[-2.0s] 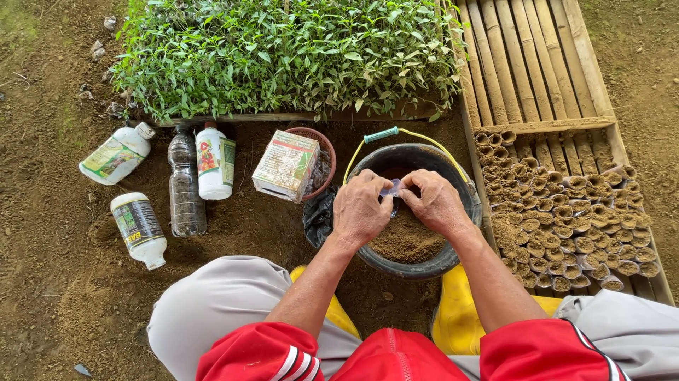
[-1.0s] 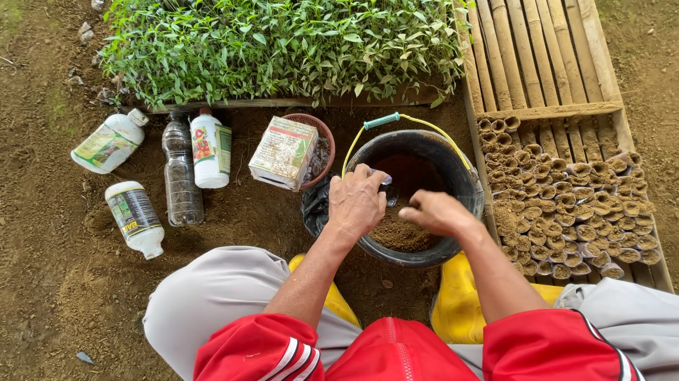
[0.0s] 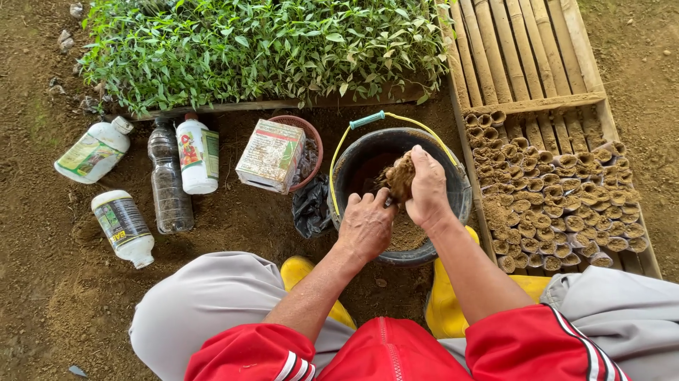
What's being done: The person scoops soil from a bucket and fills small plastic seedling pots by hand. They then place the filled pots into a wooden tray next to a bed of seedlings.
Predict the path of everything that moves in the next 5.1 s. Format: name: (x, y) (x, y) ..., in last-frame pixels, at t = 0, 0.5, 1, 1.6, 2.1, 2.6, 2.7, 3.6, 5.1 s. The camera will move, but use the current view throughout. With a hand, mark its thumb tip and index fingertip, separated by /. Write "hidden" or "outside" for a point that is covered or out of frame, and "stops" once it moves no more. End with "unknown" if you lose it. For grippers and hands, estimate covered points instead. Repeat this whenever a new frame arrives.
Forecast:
left hand: (386, 216)/(389, 209) (387, 217)/(390, 208) (380, 215)/(382, 204) (379, 202)/(386, 185) (391, 209)/(381, 179) (392, 204)/(387, 188) (391, 203)/(386, 186) (395, 203)/(390, 184) (402, 211)/(397, 184)
right hand: (419, 143)/(407, 161) (408, 155)/(395, 176) (408, 194)/(387, 198) (389, 204)/(387, 195) (384, 200)/(380, 190) (403, 186)/(378, 187) (405, 188)/(377, 186) (407, 178)/(389, 183) (418, 171)/(411, 180)

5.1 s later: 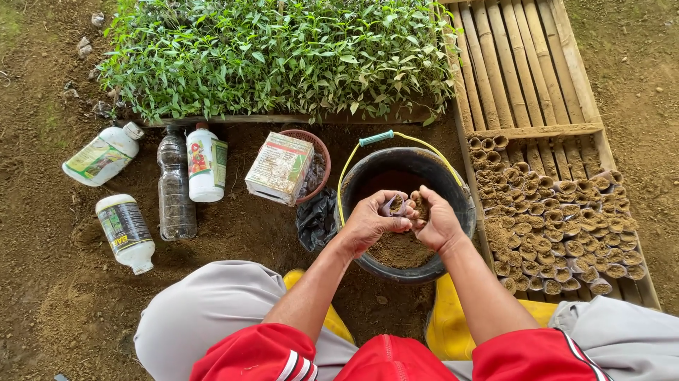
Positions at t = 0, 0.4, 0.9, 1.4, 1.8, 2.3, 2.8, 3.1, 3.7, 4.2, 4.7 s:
small clear plastic seedling pot: (396, 207) (400, 208) (405, 209) (409, 212) (404, 213) (396, 205) (401, 207) (401, 207) (388, 206) (389, 203) (391, 201)
left hand: (410, 223)/(404, 196) (411, 222)/(407, 203) (414, 223)/(413, 200) (416, 231)/(416, 209) (417, 231)/(415, 209) (410, 220)/(407, 196) (413, 224)/(412, 199) (413, 225)/(411, 198) (407, 223)/(406, 195) stops
right hand: (424, 185)/(416, 193) (431, 170)/(421, 186) (456, 147)/(445, 171) (439, 155)/(436, 191) (434, 160)/(436, 196) (402, 184)/(416, 212) (429, 160)/(419, 185) (423, 162)/(414, 195) (426, 193)/(401, 200) (428, 191)/(401, 201) (426, 191)/(404, 206)

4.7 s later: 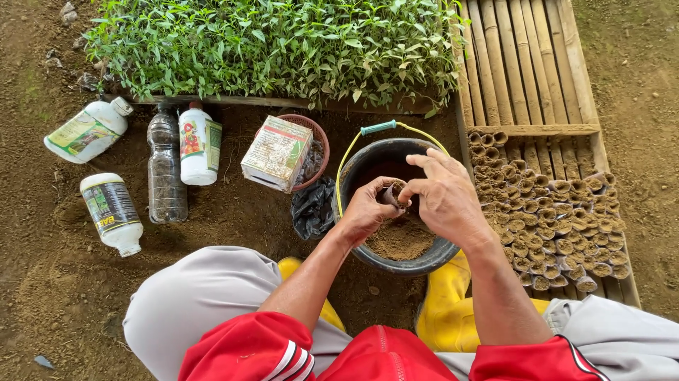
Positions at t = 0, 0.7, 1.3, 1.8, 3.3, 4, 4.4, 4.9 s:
small clear plastic seedling pot: (395, 196) (405, 194) (539, 126) (504, 136) hidden (507, 147) stops
left hand: (406, 214)/(405, 186) (405, 215)/(390, 166) (396, 237)/(388, 205) (393, 233)/(392, 204) (400, 224)/(399, 207) (368, 215)/(360, 197) (377, 204)/(370, 195) (384, 202)/(376, 183)
right hand: (429, 187)/(405, 201) (402, 200)/(393, 192) (527, 139)/(521, 133) (505, 146)/(503, 144) (492, 110)/(487, 107) (396, 211)/(394, 205) (403, 194)/(395, 198) (397, 185)/(393, 190)

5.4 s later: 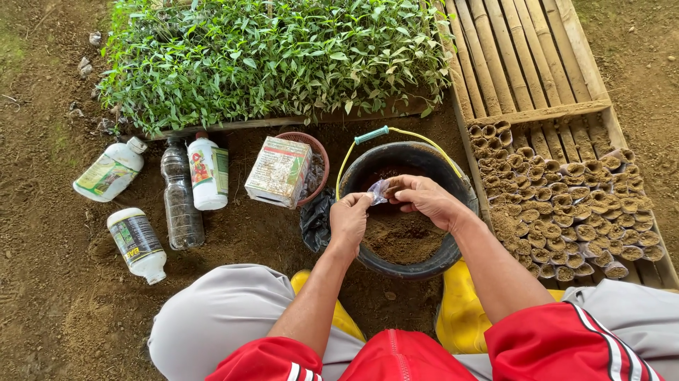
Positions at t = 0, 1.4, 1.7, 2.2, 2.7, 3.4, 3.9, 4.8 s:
small clear plastic seedling pot: (380, 192) (383, 190) (385, 191) (369, 187) (377, 204) (383, 208) (377, 205) (372, 200)
left hand: (367, 199)/(372, 200) (378, 196)/(379, 188) (381, 197)/(382, 188) (378, 202)/(377, 186) (381, 220)/(378, 206) (390, 227)/(389, 216) (377, 222)/(376, 210) (385, 219)/(379, 194)
right hand: (399, 196)/(384, 188) (389, 196)/(387, 196) (389, 195)/(387, 194) (372, 237)/(387, 222) (413, 162)/(406, 177) (398, 162)/(390, 179) (392, 210)/(379, 186) (368, 214)/(364, 202)

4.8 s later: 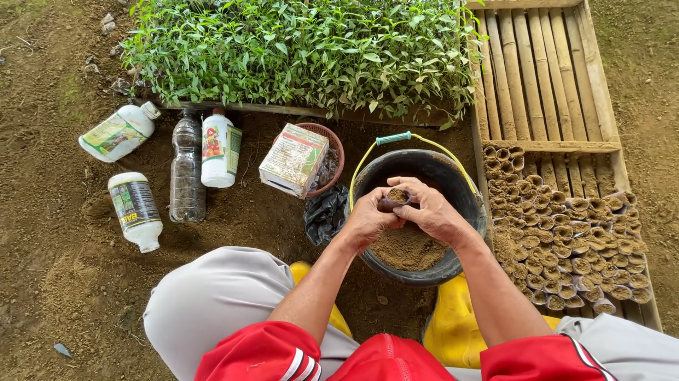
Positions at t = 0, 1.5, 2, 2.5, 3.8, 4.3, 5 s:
small clear plastic seedling pot: (395, 199) (397, 200) (398, 200) (395, 204) (411, 216) (397, 203) (399, 199)
left hand: (403, 220)/(399, 195) (412, 215)/(408, 193) (407, 217)/(408, 197) (404, 222)/(404, 201) (415, 235)/(419, 220) (407, 222)/(405, 210) (408, 219)/(405, 193)
right hand: (391, 211)/(388, 200) (417, 202)/(413, 204) (435, 185)/(421, 180) (391, 238)/(389, 233) (437, 163)/(429, 195) (433, 193)/(407, 196) (412, 198)/(412, 183)

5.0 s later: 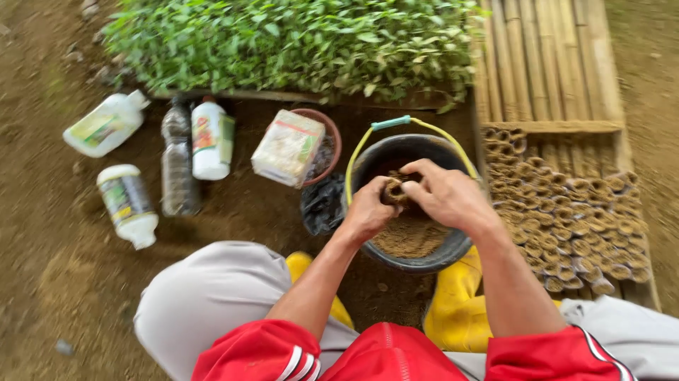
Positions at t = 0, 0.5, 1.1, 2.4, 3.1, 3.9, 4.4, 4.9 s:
small clear plastic seedling pot: (395, 192) (400, 196) (553, 132) (518, 148) (521, 151) (525, 156) stops
left hand: (404, 211)/(401, 184) (390, 211)/(381, 175) (409, 214)/(402, 187) (400, 213)/(400, 190) (410, 207)/(409, 195) (331, 180)/(332, 186) (329, 199)/(322, 200) (334, 171)/(327, 158)
right hand: (408, 190)/(408, 174) (409, 193)/(399, 189) (562, 134)/(552, 134) (516, 149)/(517, 144) (533, 105)/(522, 102) (407, 215)/(404, 204) (422, 212)/(418, 206) (421, 209)/(415, 202)

